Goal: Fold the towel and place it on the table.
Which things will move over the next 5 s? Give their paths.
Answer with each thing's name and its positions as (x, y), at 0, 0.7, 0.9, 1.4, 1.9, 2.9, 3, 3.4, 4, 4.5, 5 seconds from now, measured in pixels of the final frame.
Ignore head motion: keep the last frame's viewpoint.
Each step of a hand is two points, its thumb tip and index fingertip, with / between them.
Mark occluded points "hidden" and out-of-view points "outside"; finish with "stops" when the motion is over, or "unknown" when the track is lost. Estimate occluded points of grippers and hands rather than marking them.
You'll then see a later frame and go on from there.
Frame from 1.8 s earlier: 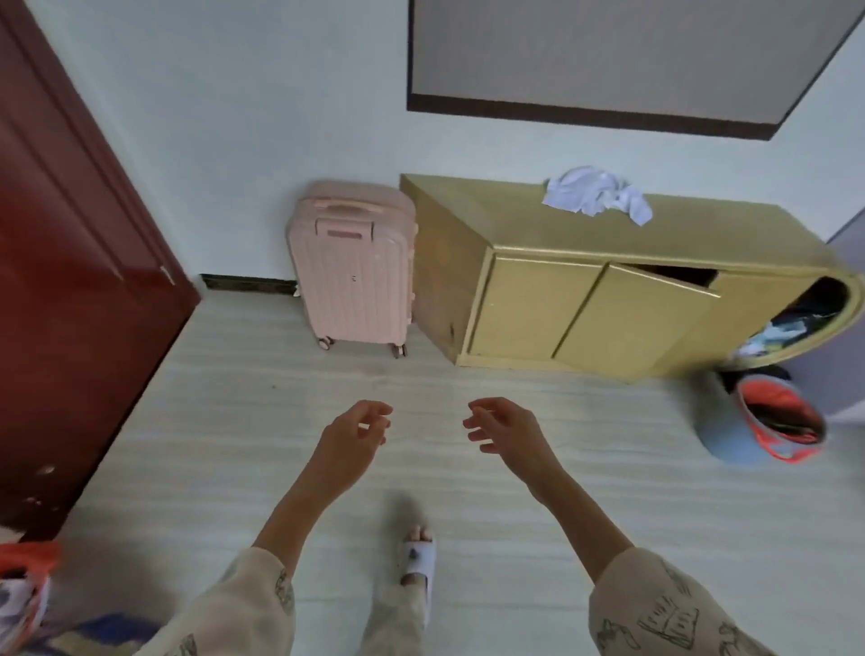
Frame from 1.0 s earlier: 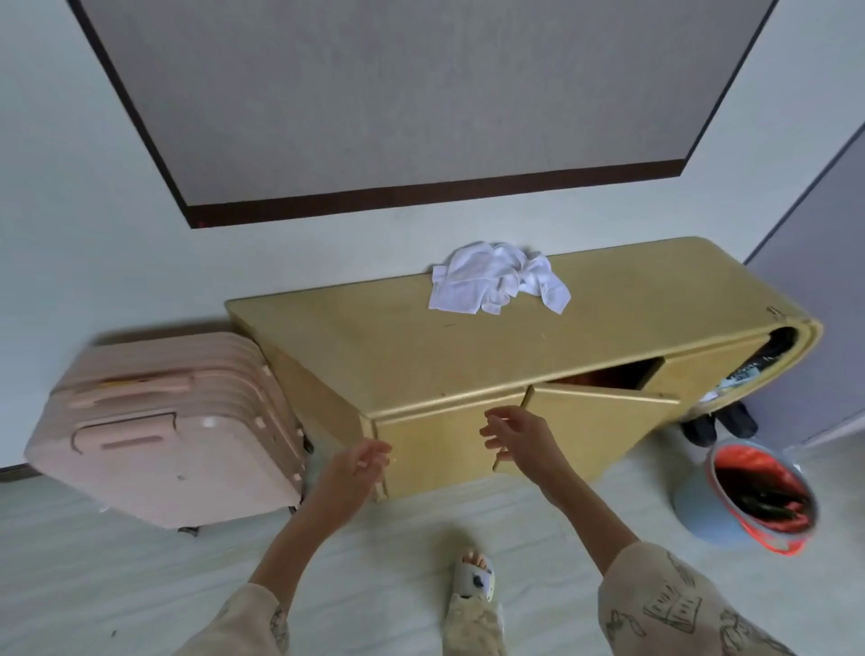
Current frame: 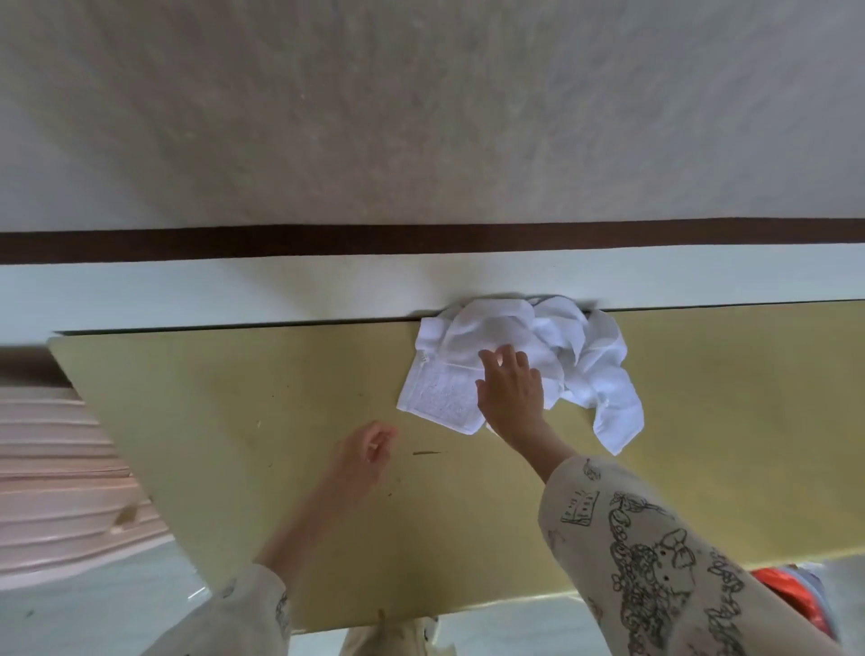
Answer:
small white towel: (495, 338) (506, 368) (505, 438) (422, 544) (385, 511) (396, 545) stops
left hand: (388, 439)/(394, 435) (463, 383)/(464, 317) (471, 407)/(464, 398) (290, 505)/(300, 492) (239, 572)/(253, 552) (310, 512)/(311, 506) (311, 506)/(310, 503) (311, 502)/(308, 502) (285, 507)/(280, 495) (368, 537)/(358, 497) (349, 537)/(323, 494)
right hand: (482, 389)/(487, 364) (486, 368)/(474, 366) (505, 418)/(506, 446) (550, 474)/(554, 518) (522, 527)/(507, 509) (474, 494)/(475, 503) (476, 490)/(478, 510) (473, 484)/(482, 500) (486, 499)/(501, 484) (412, 532)/(425, 489) (424, 531)/(442, 483)

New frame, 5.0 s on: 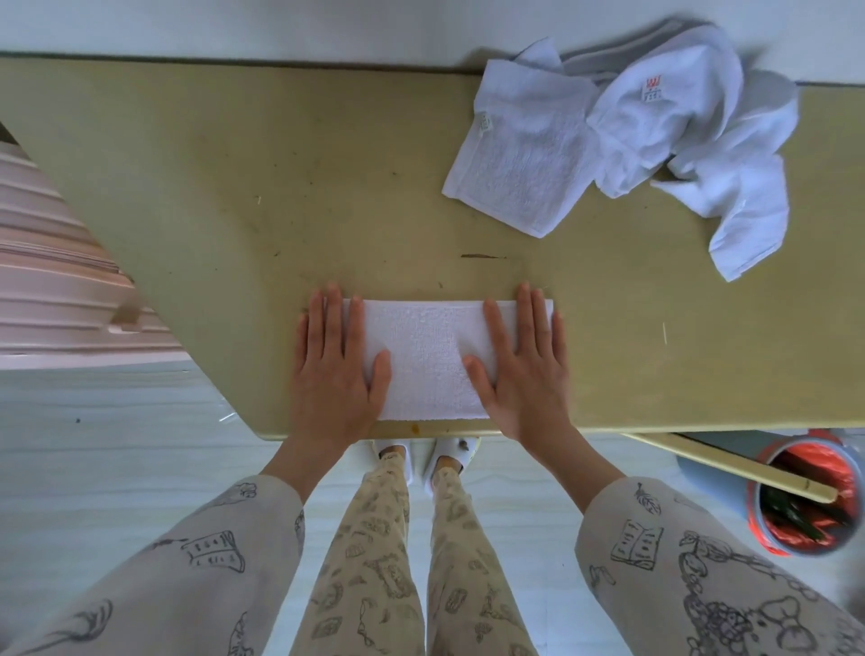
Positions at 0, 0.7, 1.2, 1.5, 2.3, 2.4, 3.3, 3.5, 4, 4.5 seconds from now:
small white towel: (428, 358) (436, 359) (432, 347) (439, 342) (486, 334) (487, 334) (476, 334) stops
left hand: (378, 348)/(346, 298) (337, 344)/(315, 347) (332, 317)/(326, 341) (357, 277)/(356, 288) (507, 322)/(514, 324) (488, 334)/(494, 322) (474, 376)/(472, 324) (438, 402)/(441, 333) (415, 372)/(433, 313) (433, 378)/(380, 291)
right hand: (471, 351)/(496, 300) (408, 383)/(420, 329) (400, 376)/(413, 321) (502, 332)/(490, 305) (531, 323)/(546, 362) (529, 319)/(531, 346) (501, 322)/(505, 283) (493, 323)/(503, 282) stops

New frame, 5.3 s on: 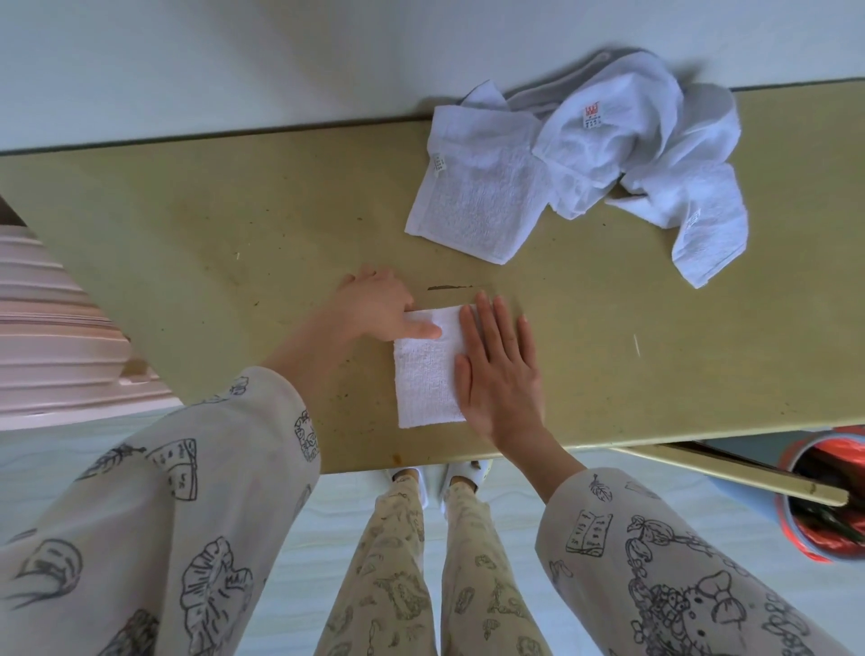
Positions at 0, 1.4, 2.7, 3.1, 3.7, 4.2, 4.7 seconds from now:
small white towel: (445, 365) (445, 365) (416, 395) (403, 404) outside hidden hidden
left hand: (441, 329)/(390, 331) (429, 356)/(408, 306) (321, 434)/(326, 401) (282, 457)/(289, 420) outside unknown
right hand: (464, 351)/(473, 307) (457, 353)/(472, 306) (434, 368)/(479, 349) (422, 373)/(445, 349) outside unknown

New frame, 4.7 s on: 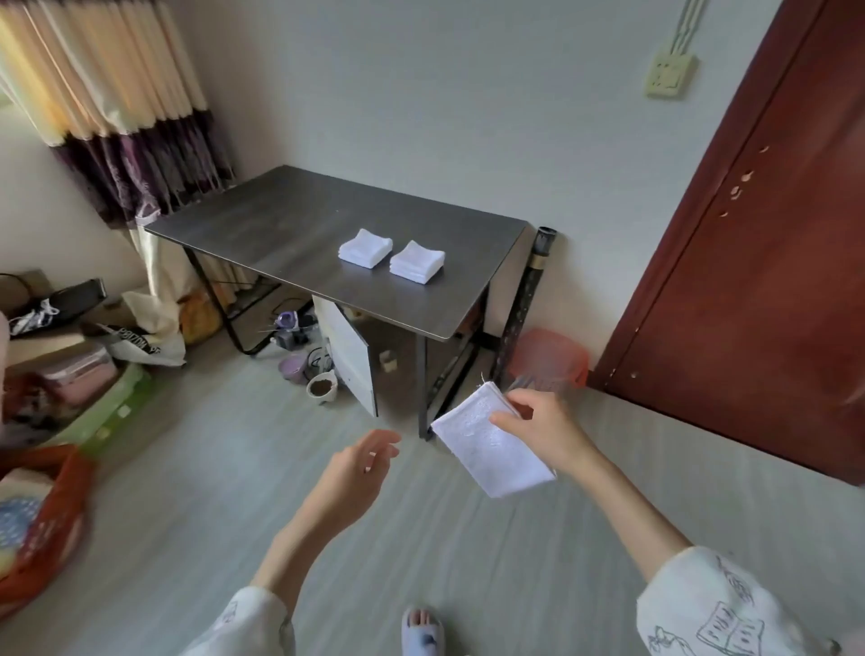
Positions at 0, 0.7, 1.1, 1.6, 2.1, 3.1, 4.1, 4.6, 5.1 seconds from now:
small white towel: (492, 441) (325, 252) (306, 208) (336, 215) (357, 228) (363, 243) (362, 243) (362, 243) hidden
left hand: (386, 446)/(402, 439) (313, 236)/(318, 235) (307, 195)/(302, 204) (334, 200)/(335, 213) (352, 213)/(354, 222) (358, 232)/(359, 240) (356, 215)/(359, 218) (436, 244)/(443, 249) (571, 368)/(575, 377)
right hand: (492, 416)/(508, 427) (322, 241)/(331, 248) (311, 201)/(320, 208) (351, 215)/(353, 221) (374, 227)/(375, 232) (385, 241)/(384, 243) (397, 235)/(401, 242) (461, 261)/(463, 268) (588, 414)/(591, 413)

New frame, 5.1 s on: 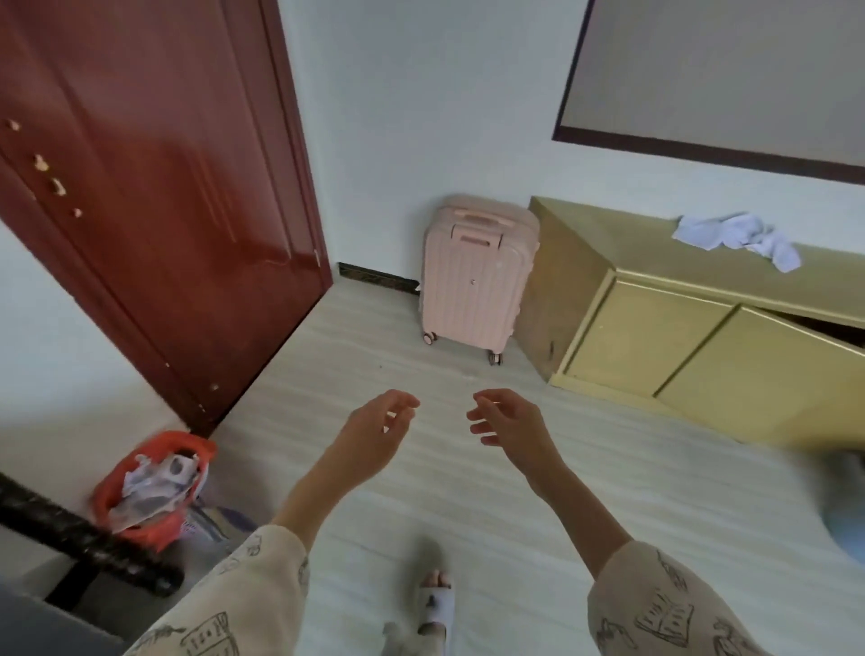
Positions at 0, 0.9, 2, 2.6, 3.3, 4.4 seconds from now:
small white towel: (700, 233) (700, 233) (700, 233) (709, 228) (731, 200) (703, 261)
left hand: (408, 410)/(418, 408) (679, 237)/(680, 242) (684, 239)/(684, 232) (701, 237)/(700, 240) (726, 168)/(716, 173) (666, 242)/(665, 247)
right hand: (480, 401)/(471, 399) (735, 244)/(726, 245) (723, 272)/(728, 257) (717, 250)/(732, 247) (778, 192)/(772, 201) (736, 254)/(746, 253)

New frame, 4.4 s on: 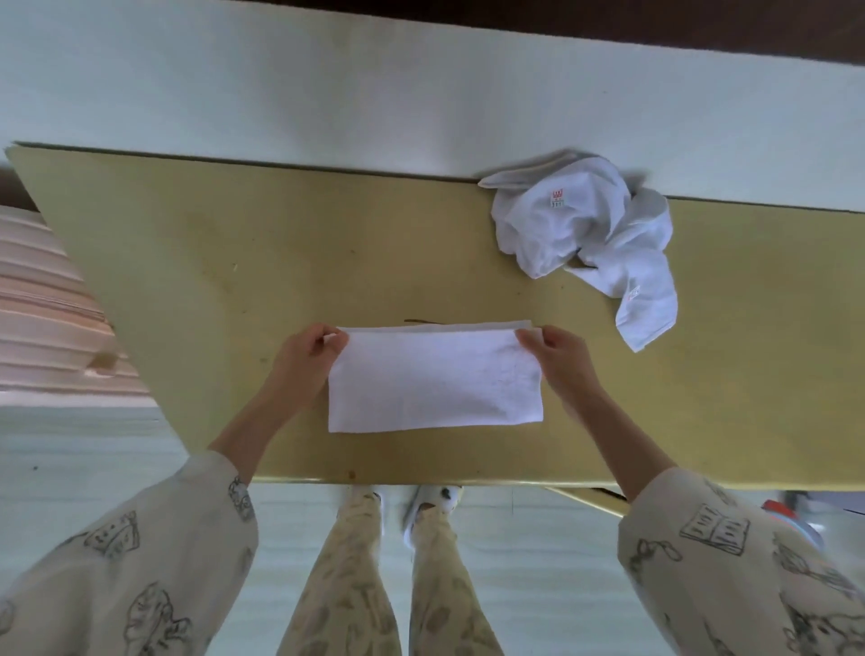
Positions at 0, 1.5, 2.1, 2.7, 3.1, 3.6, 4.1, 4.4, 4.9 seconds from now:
small white towel: (435, 377) (432, 372) (434, 373) (434, 373) (434, 373) (432, 371) (431, 372) (433, 370) (466, 366)
left hand: (342, 333)/(344, 347) (333, 324)/(332, 338) (338, 345)/(326, 335) (410, 376)/(399, 334) (333, 364)/(299, 343) (356, 354)/(330, 359) (366, 365)/(356, 371) (344, 345)/(337, 360) (408, 319)/(405, 326)
right hand: (520, 334)/(536, 354) (524, 315)/(528, 341) (542, 323)/(542, 312) (461, 363)/(480, 323) (460, 362)/(480, 322) (460, 361)/(481, 321) (461, 361)/(481, 320) (461, 362)/(480, 322) (479, 350)/(491, 314)

